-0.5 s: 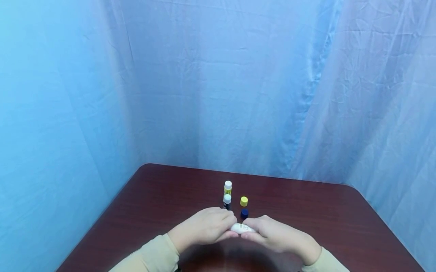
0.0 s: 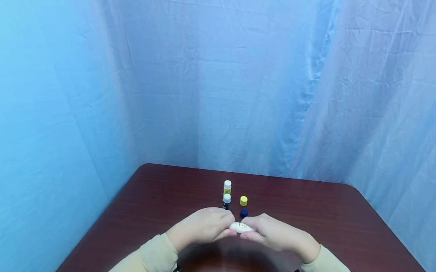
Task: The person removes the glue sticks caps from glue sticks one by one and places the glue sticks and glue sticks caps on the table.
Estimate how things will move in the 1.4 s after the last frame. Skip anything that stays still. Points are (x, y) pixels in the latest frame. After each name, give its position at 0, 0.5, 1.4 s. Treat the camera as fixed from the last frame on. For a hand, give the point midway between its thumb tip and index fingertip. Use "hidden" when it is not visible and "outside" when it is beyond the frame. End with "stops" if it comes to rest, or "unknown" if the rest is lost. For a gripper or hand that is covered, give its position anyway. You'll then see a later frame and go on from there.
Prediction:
white glue stick: (244, 228) (258, 218) (262, 215)
clear plastic cap: (233, 226) (214, 210) (209, 206)
left hand: (234, 230) (216, 216) (215, 208)
right hand: (244, 236) (257, 223) (263, 221)

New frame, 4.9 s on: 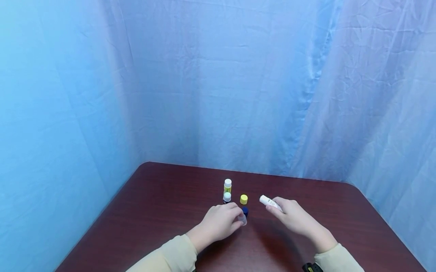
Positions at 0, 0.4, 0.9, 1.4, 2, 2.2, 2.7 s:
clear plastic cap: (243, 220) (244, 222) (246, 225) (248, 224) (248, 225) (248, 225) (246, 228)

